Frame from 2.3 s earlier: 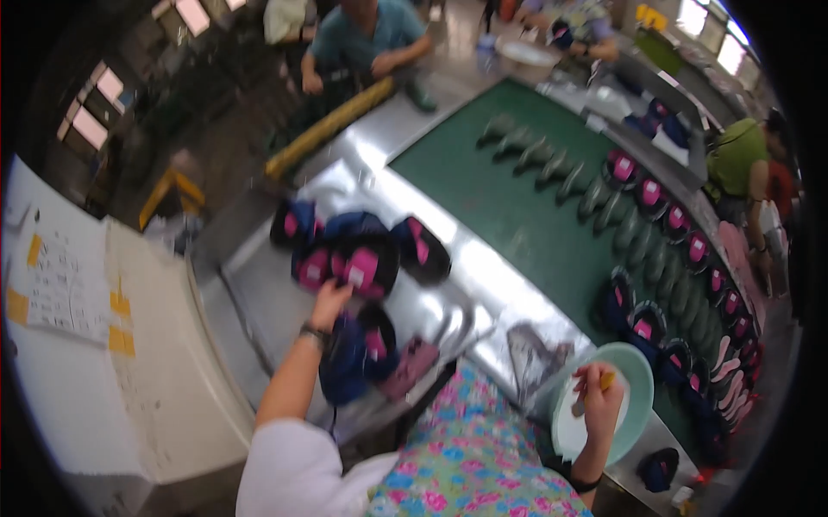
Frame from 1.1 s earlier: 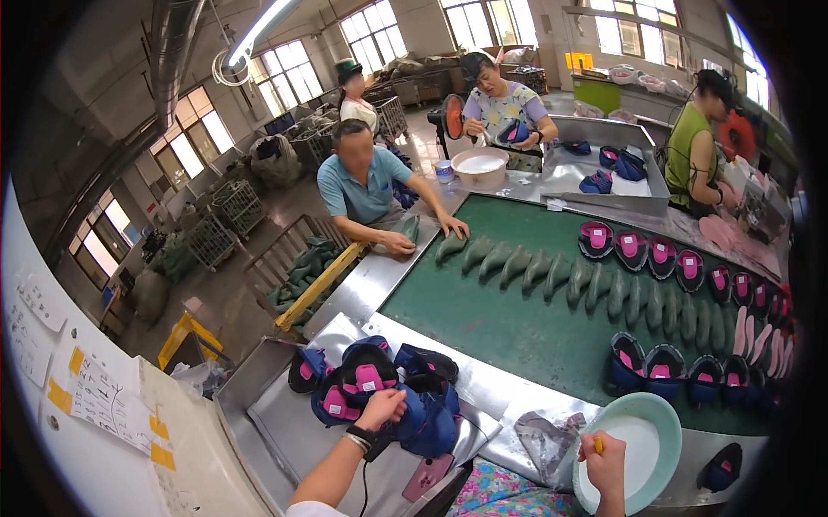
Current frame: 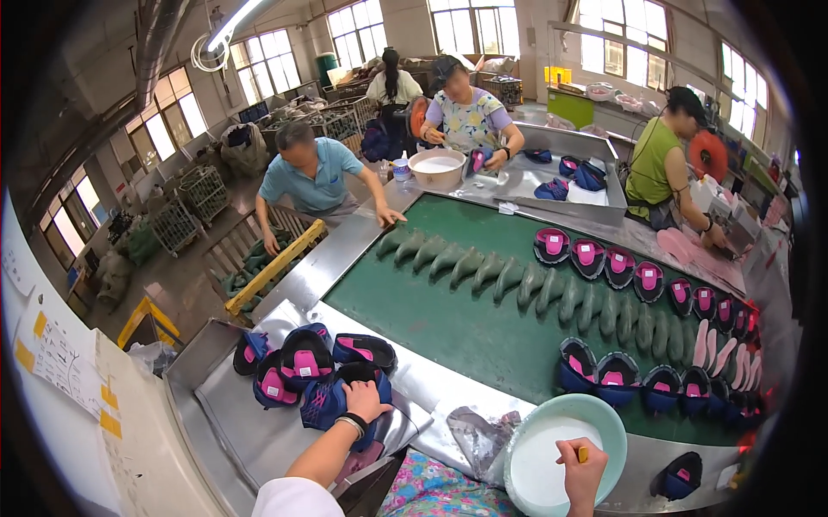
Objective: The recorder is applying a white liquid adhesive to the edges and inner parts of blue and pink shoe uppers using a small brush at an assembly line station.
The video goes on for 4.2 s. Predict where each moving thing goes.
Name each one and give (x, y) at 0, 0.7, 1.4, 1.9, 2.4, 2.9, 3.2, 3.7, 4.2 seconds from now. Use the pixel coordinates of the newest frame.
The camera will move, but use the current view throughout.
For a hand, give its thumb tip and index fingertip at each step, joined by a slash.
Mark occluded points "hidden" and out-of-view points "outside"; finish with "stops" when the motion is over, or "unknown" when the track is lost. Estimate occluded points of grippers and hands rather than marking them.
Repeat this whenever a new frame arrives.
yellow-handled brush: (581, 455) (549, 459) (470, 492) (512, 505) (487, 510) (572, 474) (582, 467) stops
blue and pink shoe upper: (364, 393) (358, 398) (447, 429) (492, 434) (463, 456) (444, 502) outside (459, 477) (491, 472)
left hand: (390, 404)/(370, 387) (336, 362)/(342, 358) (423, 489)/(441, 477) (432, 455)/(444, 410) (439, 492)/(446, 427) outside/(454, 485) outside (437, 486)/(449, 463) (474, 474)/(486, 447)
right hand: (562, 439)/(559, 451) (544, 441)/(537, 444) (447, 496)/(447, 479) (476, 500)/(495, 468) outside/(458, 496) (579, 465)/(569, 469) (577, 468)/(580, 466) stops

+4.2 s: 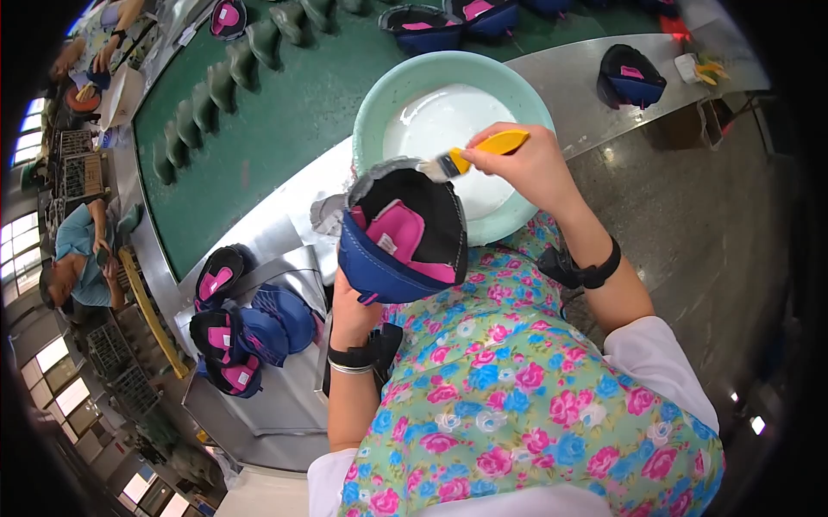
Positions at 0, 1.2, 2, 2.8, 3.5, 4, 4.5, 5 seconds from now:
yellow-handled brush: (476, 153) (456, 172) (374, 50) (336, 118) (340, 248) (441, 198) (488, 144) (458, 152)
blue and pink shoe upper: (404, 233) (417, 261) (368, 49) (389, 35) stops
blue and pink shoe upper: (222, 274) (222, 274) (230, 278) (231, 218) (244, 236) (298, 263) (402, 276) (399, 231)
left hand: (375, 271)/(358, 229) (361, 257)/(382, 248) (219, 296)/(238, 291) (219, 233)/(227, 230) (299, 251)/(232, 189) (294, 290)/(257, 257) (376, 297)/(381, 278) (385, 257)/(363, 219)
right hand: (468, 159)/(475, 154) (447, 165)/(459, 166) (374, 67)/(373, 55) (313, 139)/(345, 125) (327, 272)/(286, 252) (400, 207)/(384, 175) (482, 152)/(484, 139) (451, 165)/(451, 151)

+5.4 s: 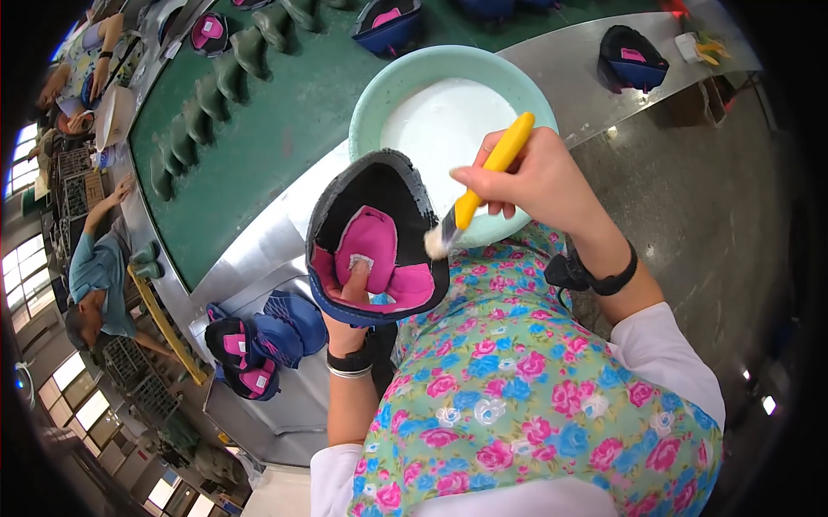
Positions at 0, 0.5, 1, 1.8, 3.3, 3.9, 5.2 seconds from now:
yellow-handled brush: (481, 184) (475, 148) (375, 176) (333, 80) (320, 313) (472, 185) (465, 190)
blue and pink shoe upper: (376, 239) (344, 245) (386, 299) (287, 90) (404, 8) stops
blue and pink shoe upper: (276, 339) (276, 339) (276, 339) (287, 327) (268, 323) (357, 306) (377, 259)
left hand: (357, 261)/(344, 240) (324, 270)/(326, 250) (351, 278)/(382, 274) (272, 323)/(247, 325) (314, 342)/(302, 319) (349, 330)/(327, 304) (367, 286)/(342, 258)
right hand: (460, 179)/(481, 191) (460, 154)/(468, 145) (364, 187)/(384, 170) (343, 96)/(332, 86) (350, 345)/(272, 320) (426, 180)/(423, 171) (449, 198)/(459, 186)

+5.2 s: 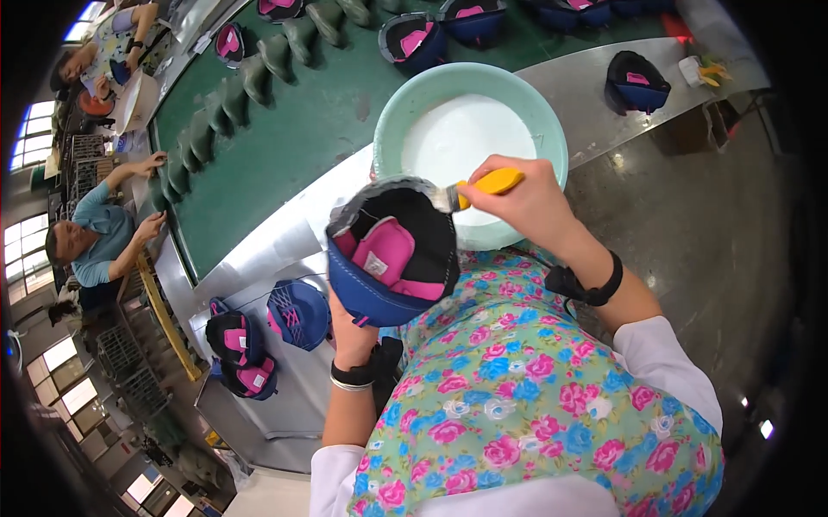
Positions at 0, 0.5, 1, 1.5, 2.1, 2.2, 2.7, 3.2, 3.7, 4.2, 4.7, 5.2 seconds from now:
yellow-handled brush: (480, 189) (481, 204) (368, 285) (438, 165) (353, 106) (388, 71) (320, 228) (347, 277) (502, 146) (480, 151) (450, 187) (448, 176)
blue and pink shoe upper: (392, 252) (360, 236) (404, 288) (389, 220) (324, 109) (377, 67) (401, 50) stops
blue and pink shoe upper: (299, 313) (299, 313) (299, 313) (299, 313) (299, 313) (302, 312) (234, 238) (283, 268) (385, 355) (383, 269) (368, 242) (339, 232)
left hand: (379, 280)/(357, 252) (354, 270)/(341, 249) (364, 279)/(367, 250) (357, 250)/(354, 225) (277, 309)/(254, 306) (297, 318)/(283, 317) (273, 244)/(316, 247) (342, 301)/(267, 262) (373, 374)/(393, 360) (361, 295)/(345, 263) (357, 281)/(328, 242) (318, 267)/(315, 249)
right hand: (465, 194)/(475, 185) (468, 206)/(482, 203) (379, 308)/(356, 294) (405, 156)/(406, 163) (357, 131)/(348, 115) (392, 83)/(387, 75) (312, 229)/(277, 232) (361, 316)/(321, 288) (487, 135)/(497, 143) (479, 162)/(476, 145) (438, 189)/(453, 187) (433, 179)/(448, 175)

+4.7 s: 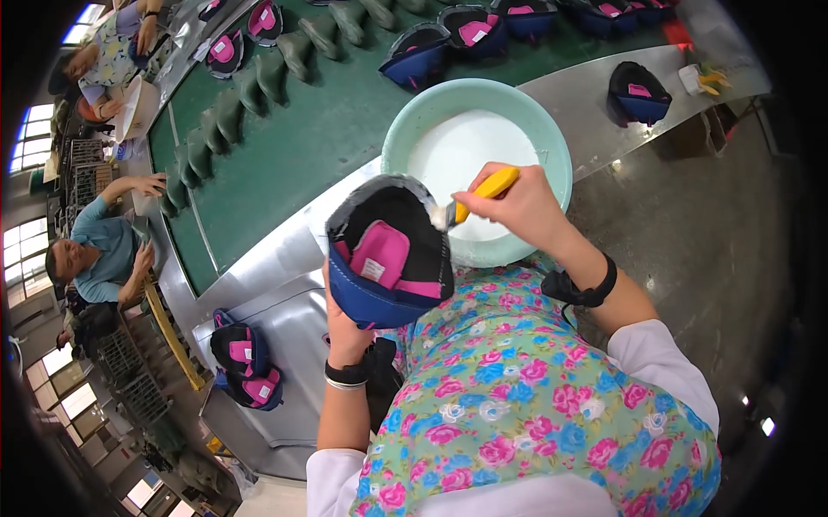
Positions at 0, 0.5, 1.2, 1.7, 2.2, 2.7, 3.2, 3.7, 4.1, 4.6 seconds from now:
yellow-handled brush: (475, 196) (477, 186) (440, 191) (346, 166) (378, 49) (395, 85) (308, 255) hidden hidden hidden
blue and pink shoe upper: (388, 252) (359, 242) (409, 280) (326, 171) (384, 70) (375, 68) stops
blue and pink shoe upper: (238, 349) (238, 349) (238, 349) (238, 349) (238, 349) (258, 337) (301, 244) hidden hidden hidden
blue and pink shoe upper: (257, 389) (257, 389) (257, 389) (257, 389) (257, 389) (273, 378) (303, 303) hidden hidden hidden
left hand: (376, 292)/(344, 251) (337, 277)/(332, 258) (378, 281)/(397, 295) (325, 206)/(275, 178) (226, 373)/(219, 370) (246, 371)/(243, 367) (273, 286)/(271, 282) (285, 315)/(277, 281) (308, 218)/(325, 187) (423, 196)/(443, 186)
right hand: (464, 198)/(478, 196) (462, 189)/(475, 185) (432, 196)/(442, 193) (348, 210)/(343, 181) (383, 57)/(372, 45) (380, 97)/(408, 87) (313, 262)/(283, 249) (267, 304)/(272, 290) (274, 289)/(259, 258) (306, 210)/(313, 193)

